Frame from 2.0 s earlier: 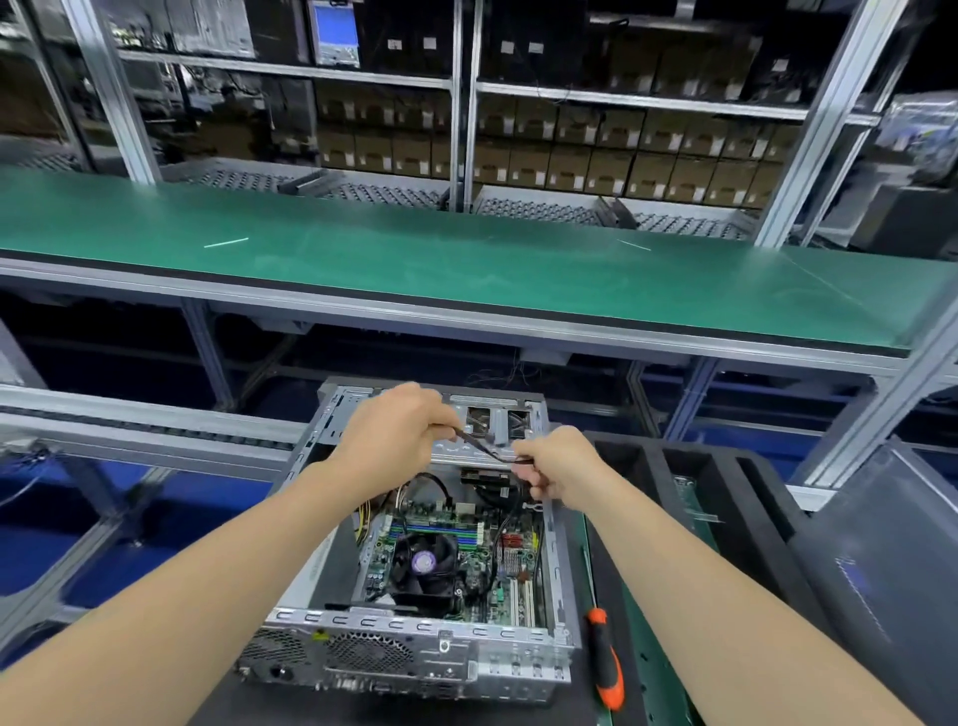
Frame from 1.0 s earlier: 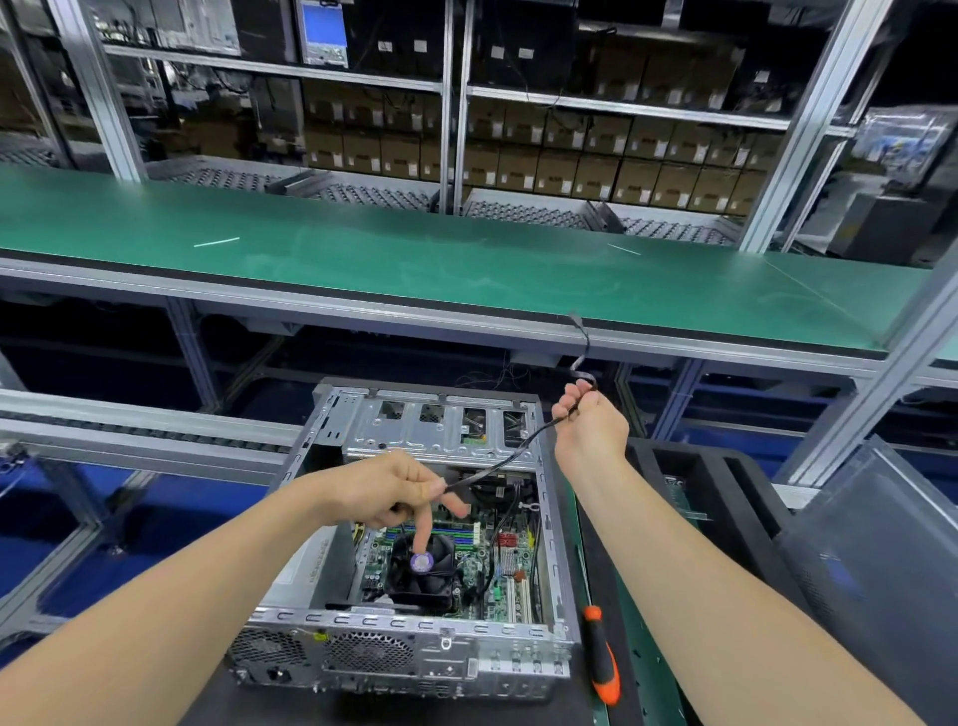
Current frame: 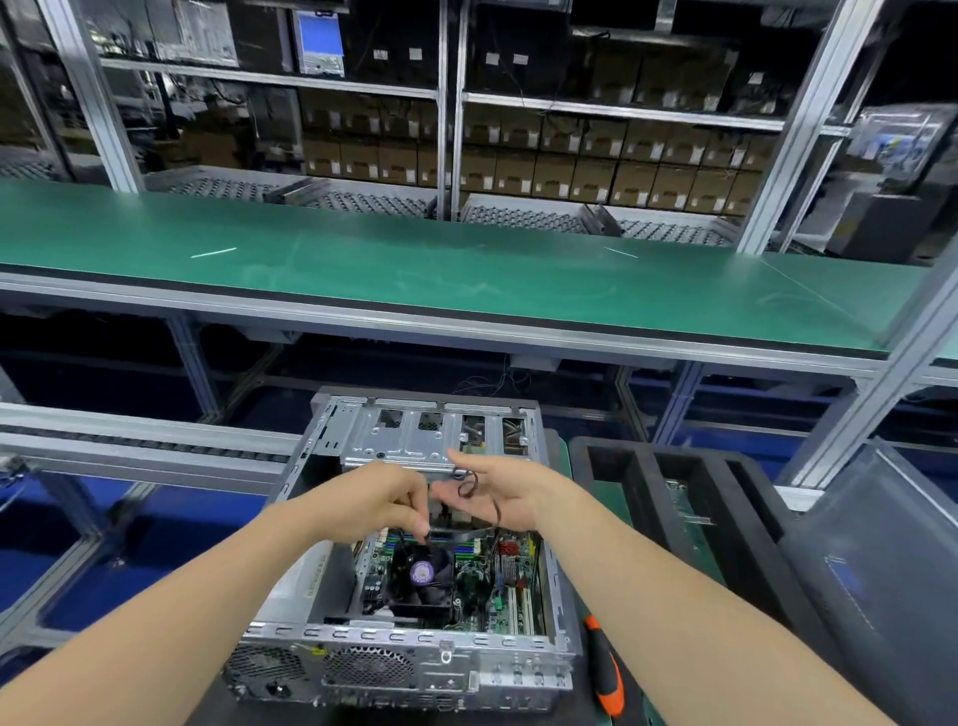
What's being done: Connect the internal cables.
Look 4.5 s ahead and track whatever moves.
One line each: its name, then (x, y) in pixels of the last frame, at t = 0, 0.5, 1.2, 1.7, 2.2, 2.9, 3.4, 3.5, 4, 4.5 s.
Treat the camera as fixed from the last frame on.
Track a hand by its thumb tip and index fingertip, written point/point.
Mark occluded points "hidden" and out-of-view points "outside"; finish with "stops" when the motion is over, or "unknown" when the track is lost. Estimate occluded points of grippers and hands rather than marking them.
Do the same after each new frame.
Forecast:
black SATA data cable: (470, 485) (518, 404) (548, 512) (518, 548) (519, 526) (488, 501) (469, 513) (469, 514) (475, 533) (480, 536)
left hand: (432, 524)/(423, 522) (405, 534)/(390, 537) (426, 485)/(436, 469) (476, 504)/(491, 487) (495, 573)/(507, 545) (456, 500)/(465, 503) (447, 498)/(453, 496) (445, 499)/(450, 499) (438, 496)/(448, 498) (441, 505)/(455, 504)
right hand: (445, 459)/(443, 478) (527, 364)/(504, 383) (548, 390)/(525, 406) (537, 426)/(522, 433) (532, 414)/(513, 413) (505, 446)/(489, 460) (493, 492)/(475, 495) (491, 491)/(476, 498) (491, 504)/(483, 512) (496, 508)/(488, 508)

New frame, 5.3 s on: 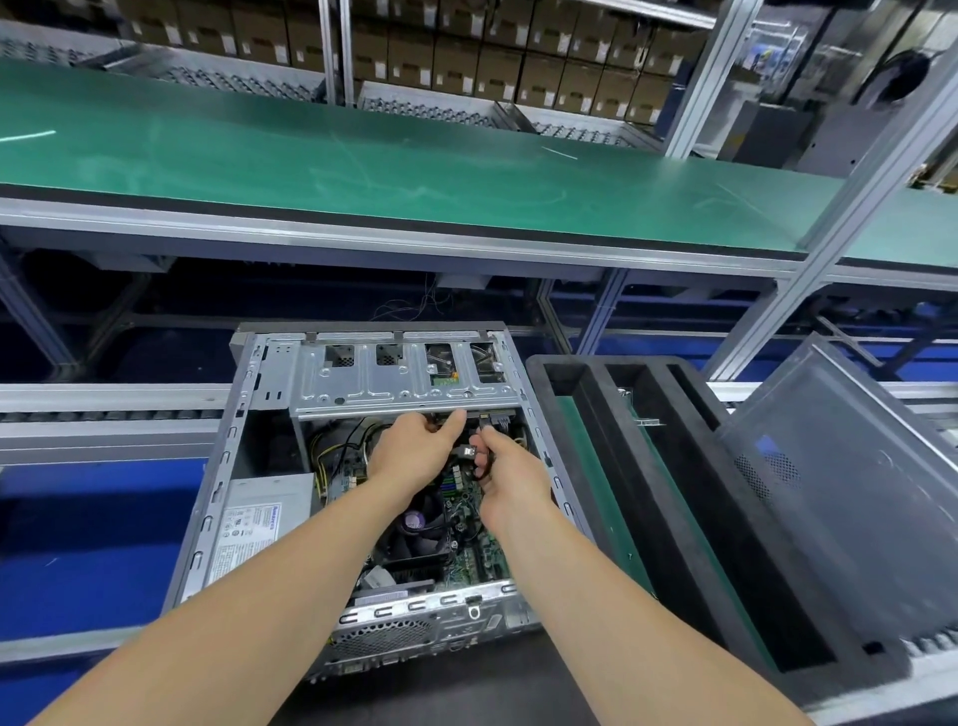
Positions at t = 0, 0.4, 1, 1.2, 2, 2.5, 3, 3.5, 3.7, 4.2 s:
black SATA data cable: (473, 461) (474, 463) (439, 453) (460, 444) (460, 496) (461, 491) (473, 483) (481, 474) stops
left hand: (463, 407)/(435, 451) (463, 407)/(438, 448) (422, 393)/(420, 437) (439, 411)/(446, 455) (471, 441)/(482, 441) (473, 435)/(483, 438) (472, 461)/(477, 471) (465, 467)/(469, 469) (484, 486)/(475, 476) (479, 493)/(480, 474)
right hand: (478, 436)/(472, 435) (481, 437)/(474, 437) (441, 432)/(427, 433) (463, 420)/(450, 434) (480, 427)/(472, 438) (478, 425)/(465, 438) (499, 443)/(479, 454) (483, 508)/(490, 506) (505, 531)/(499, 498) (495, 481)/(506, 481)

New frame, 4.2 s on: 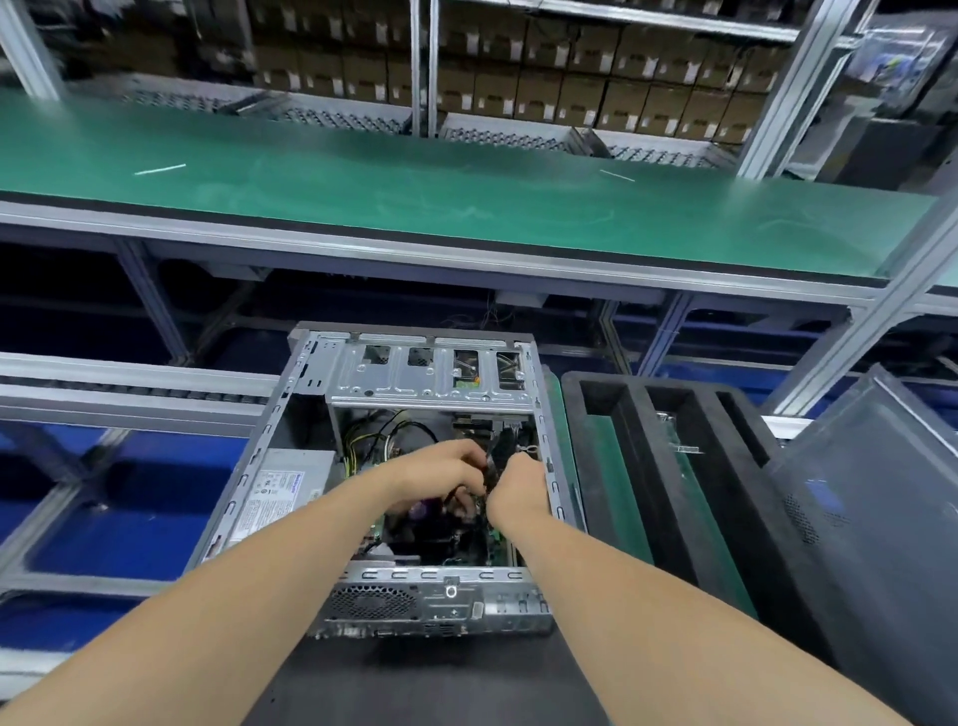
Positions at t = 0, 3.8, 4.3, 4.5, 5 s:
black SATA data cable: (491, 476) (509, 484) (516, 484) stops
left hand: (480, 488)/(486, 473) (422, 465)/(447, 461) (425, 472)/(448, 466) stops
right hand: (502, 482)/(508, 481) (508, 490)/(489, 462) (528, 488)/(507, 477) (495, 470)/(500, 485) (520, 482)/(516, 477)

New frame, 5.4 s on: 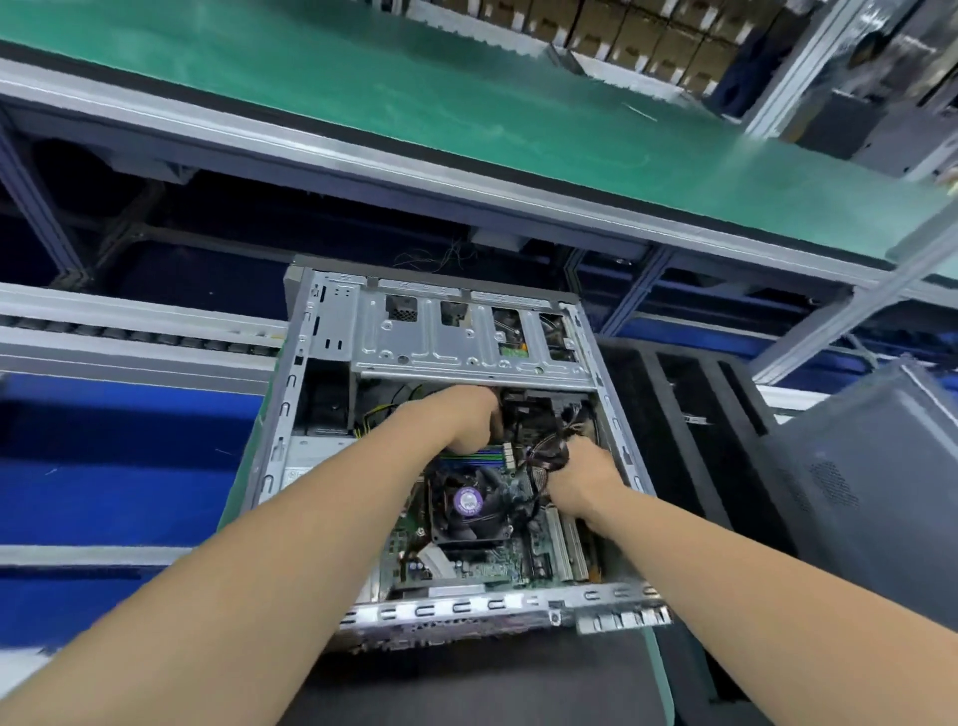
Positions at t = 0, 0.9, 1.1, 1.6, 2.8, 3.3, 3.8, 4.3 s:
black SATA data cable: (542, 464) (549, 500) (537, 519) stops
yellow and black power cable bundle: (379, 413) (379, 413) (379, 413) (416, 396) (377, 412) (411, 425) (424, 427) (431, 423)
left hand: (470, 424)/(488, 433) (509, 509)/(531, 510) (434, 458)/(472, 446) (426, 440)/(432, 435) (352, 409)/(382, 419) (405, 446)/(411, 443) (408, 411)/(404, 416) (421, 434)/(409, 448)
right hand: (559, 473)/(554, 474) (588, 475)/(563, 454) (566, 461)/(561, 465) (507, 459)/(475, 430) (413, 421)/(410, 413) (440, 421)/(436, 408) (493, 425)/(489, 421) (458, 423)/(451, 412)

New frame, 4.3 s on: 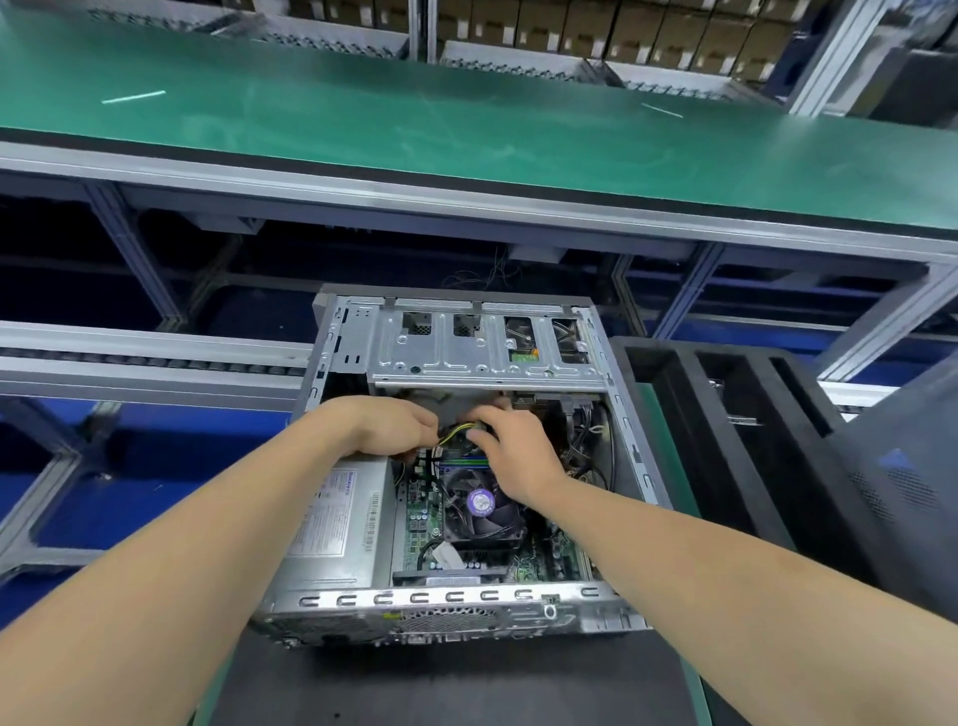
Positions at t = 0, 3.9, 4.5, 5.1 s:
yellow and black power cable bundle: (452, 431) (443, 413) (445, 416) (454, 419)
left hand: (432, 438)/(420, 452) (447, 416)/(418, 427) (442, 409)/(427, 416) (469, 441)/(434, 435)
right hand: (472, 429)/(466, 419) (482, 425)/(486, 427) (472, 399)/(479, 416) (511, 428)/(506, 426)

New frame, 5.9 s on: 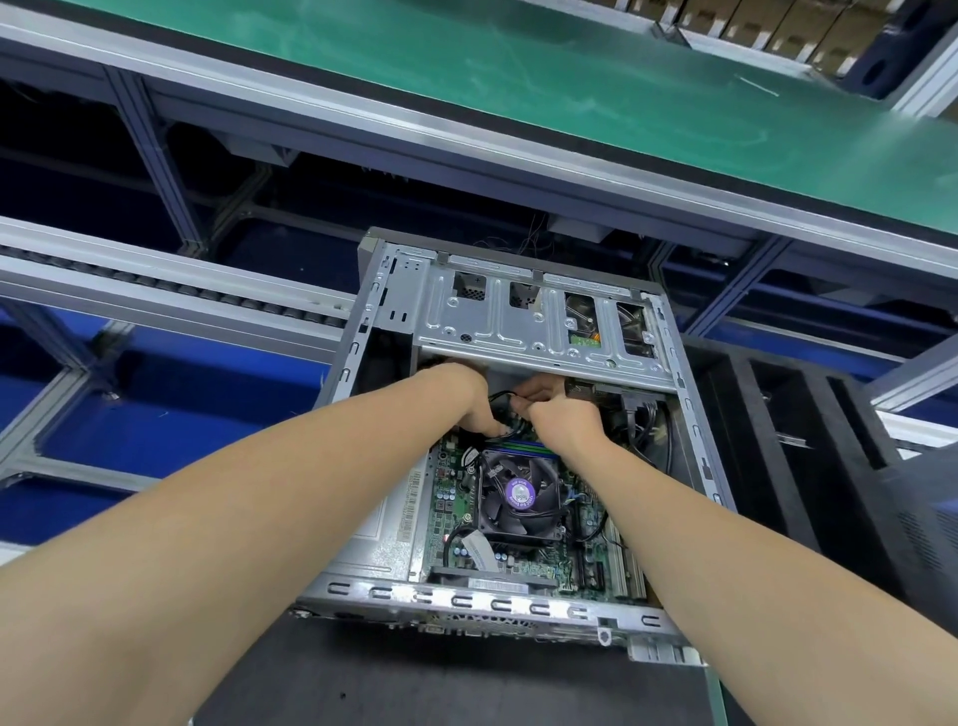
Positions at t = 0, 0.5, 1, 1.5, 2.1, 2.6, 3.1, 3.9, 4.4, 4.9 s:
yellow and black power cable bundle: (504, 404) (503, 406) (503, 404) (511, 412) (527, 393) (531, 394) (536, 392) (544, 398) stops
left hand: (509, 429)/(459, 407) (507, 426)/(459, 411) (478, 410)/(482, 414) (466, 416)/(481, 413) (498, 423)/(488, 417) (517, 405)/(499, 395) (512, 402)/(500, 404) (521, 381)/(519, 395) (514, 389)/(510, 389) (519, 389)/(508, 385)
right hand: (511, 398)/(521, 401) (512, 404)/(516, 408) (523, 405)/(531, 401) (555, 419)/(539, 426) (558, 411)/(545, 410) (574, 420)/(563, 426) (570, 422)/(554, 425) (558, 417)/(552, 422) (550, 412)/(549, 416) (569, 421)/(563, 427)

